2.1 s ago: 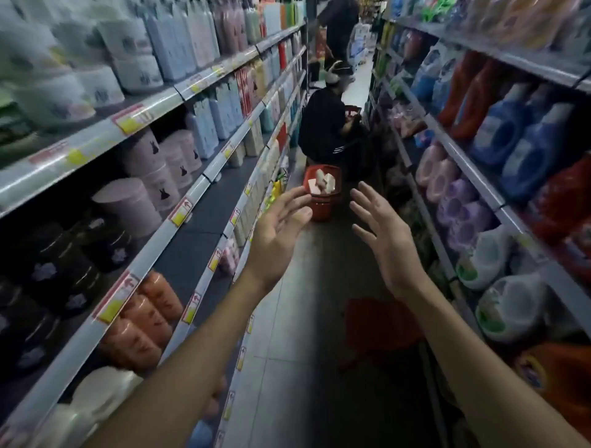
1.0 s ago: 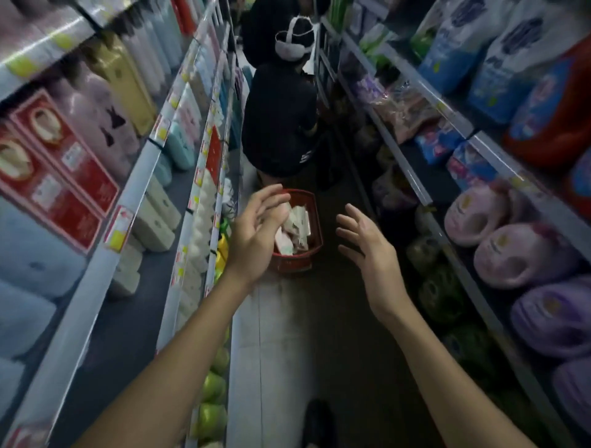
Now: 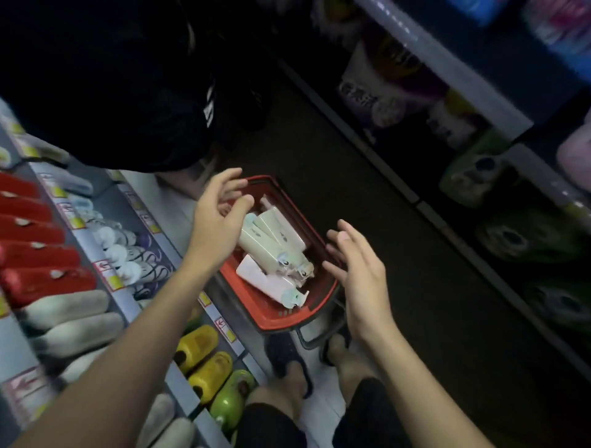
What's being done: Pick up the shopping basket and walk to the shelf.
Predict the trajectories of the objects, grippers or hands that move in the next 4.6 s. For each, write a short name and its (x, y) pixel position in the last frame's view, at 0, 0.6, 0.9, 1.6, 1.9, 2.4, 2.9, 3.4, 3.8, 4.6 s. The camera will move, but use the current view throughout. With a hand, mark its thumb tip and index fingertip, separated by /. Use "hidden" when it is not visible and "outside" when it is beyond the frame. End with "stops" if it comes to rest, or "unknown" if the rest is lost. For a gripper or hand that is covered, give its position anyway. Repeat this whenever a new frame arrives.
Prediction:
red shopping basket: (277, 254) (276, 252) (276, 253) (279, 255) (284, 249) (291, 265) (292, 260) (315, 270) (354, 304) outside
left hand: (249, 197)/(244, 171) (231, 205)/(229, 188) (231, 205)/(227, 185) (218, 199)/(222, 186) (209, 216)/(209, 204) (213, 258)/(208, 256) (215, 252)/(211, 250) (235, 247)/(231, 246) (291, 239)/(288, 230) outside
right hand: (340, 232)/(339, 216) (305, 283)/(321, 289) (306, 295)/(323, 307) (322, 293)/(341, 302) (336, 260)/(346, 260) (343, 239)/(353, 233) (346, 242)/(359, 238) (382, 265)/(394, 265) (458, 350)/(470, 361) outside

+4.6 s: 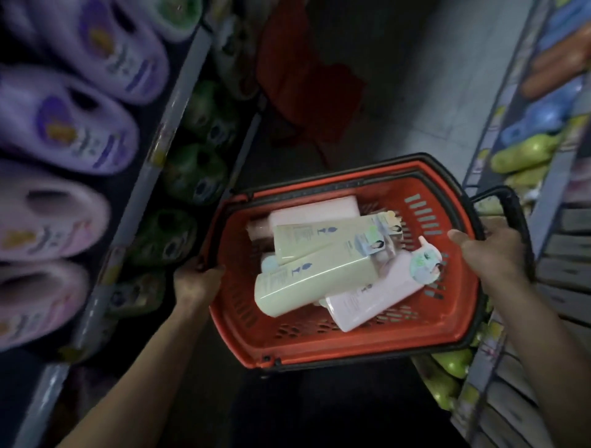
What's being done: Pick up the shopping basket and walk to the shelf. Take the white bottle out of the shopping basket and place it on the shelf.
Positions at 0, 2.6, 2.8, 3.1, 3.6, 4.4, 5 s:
red shopping basket: (344, 266) hidden (454, 113) (444, 116) (439, 115) stops

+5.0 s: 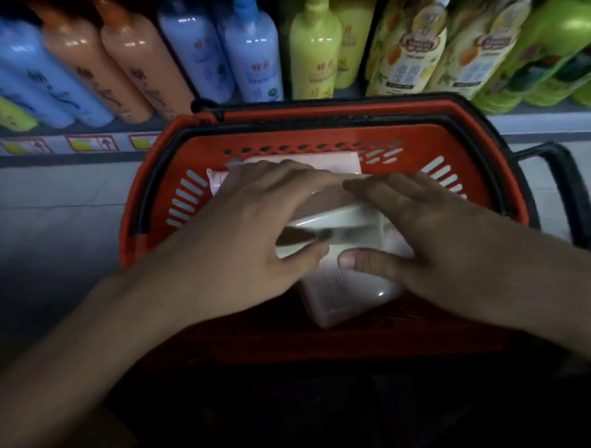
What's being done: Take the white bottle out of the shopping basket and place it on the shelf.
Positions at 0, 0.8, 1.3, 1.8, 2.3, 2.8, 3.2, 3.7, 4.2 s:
white pump bottle with green tag: (331, 226) (303, 237) (285, 204) hidden hidden hidden hidden hidden hidden
left hand: (328, 246)/(343, 182) (328, 276)/(327, 198) (317, 215)/(277, 150) unknown
right hand: (343, 254)/(343, 183) (378, 266)/(338, 192) (338, 131)/outside unknown

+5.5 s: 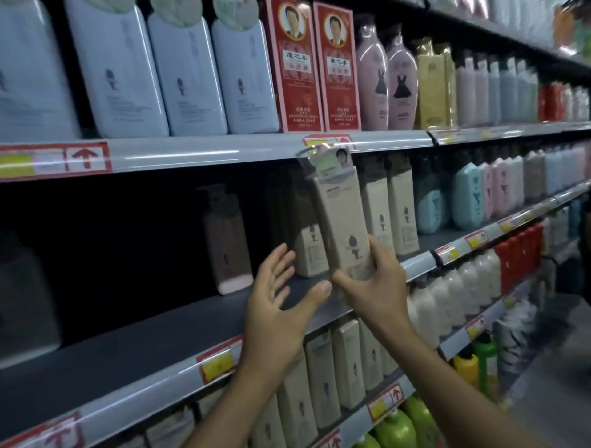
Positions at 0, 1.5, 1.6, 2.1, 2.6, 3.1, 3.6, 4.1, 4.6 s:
white pump bottle with green tag: (340, 217) (355, 209) (354, 210) (335, 212) (290, 224) (250, 232) (233, 237) (245, 233) (314, 220)
left hand: (330, 282)/(290, 239) (332, 238)/(302, 211) (328, 237)/(298, 210) (325, 249)/(295, 219) (295, 256)/(268, 225) (265, 259)/(230, 234) (242, 264)/(218, 235) (250, 255)/(234, 236) (314, 265)/(302, 249)
right hand: (336, 272)/(350, 248) (326, 243)/(353, 230) (322, 243)/(349, 231) (311, 253)/(337, 234) (285, 270)/(296, 239) (252, 278)/(261, 240) (238, 285)/(246, 244) (247, 273)/(259, 246) (305, 260)/(319, 243)

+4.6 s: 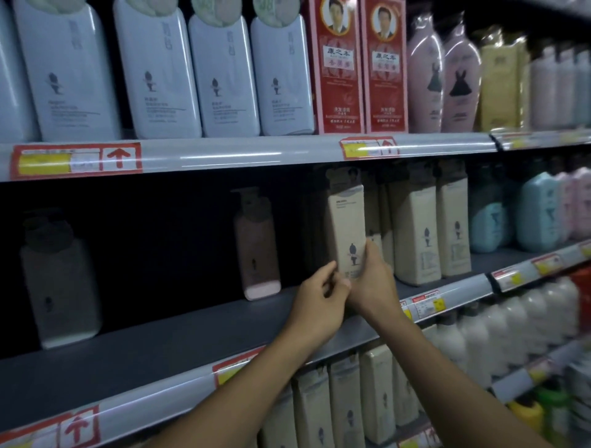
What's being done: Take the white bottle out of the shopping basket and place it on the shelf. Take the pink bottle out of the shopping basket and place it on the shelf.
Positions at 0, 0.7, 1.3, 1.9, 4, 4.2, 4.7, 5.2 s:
white pump bottle with green tag: (347, 231) (375, 231) (384, 230) (387, 234) stops
white pump bottle with orange tag: hidden hidden hidden hidden outside outside (336, 263) (315, 237)
left hand: (345, 280)/(332, 261) (381, 284)/(363, 256) (347, 277)/(342, 250) (186, 253)/(184, 221) outside outside (307, 324)/(279, 270) (299, 268)/(296, 239)
right hand: (335, 274)/(351, 256) (367, 274)/(391, 265) (372, 264)/(402, 252) (214, 244)/(257, 217) outside outside (300, 292)/(333, 276) (289, 257)/(318, 230)

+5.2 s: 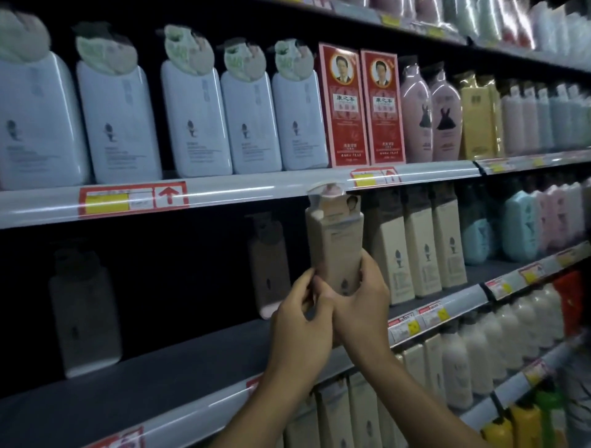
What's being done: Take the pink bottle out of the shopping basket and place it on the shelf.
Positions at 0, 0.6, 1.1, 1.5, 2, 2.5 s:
white pump bottle with orange tag: (337, 259) (341, 255) (350, 251) (324, 253) (326, 257) (333, 260)
left hand: (326, 288)/(320, 261) (330, 285)/(326, 263) (331, 277)/(326, 260) (315, 274)/(307, 262) (320, 301)/(317, 287) (335, 309)/(318, 287)
right hand: (315, 278)/(339, 252) (323, 281)/(353, 259) (336, 271)/(361, 255) (312, 269)/(329, 257) (315, 285)/(345, 252) (332, 301)/(350, 297)

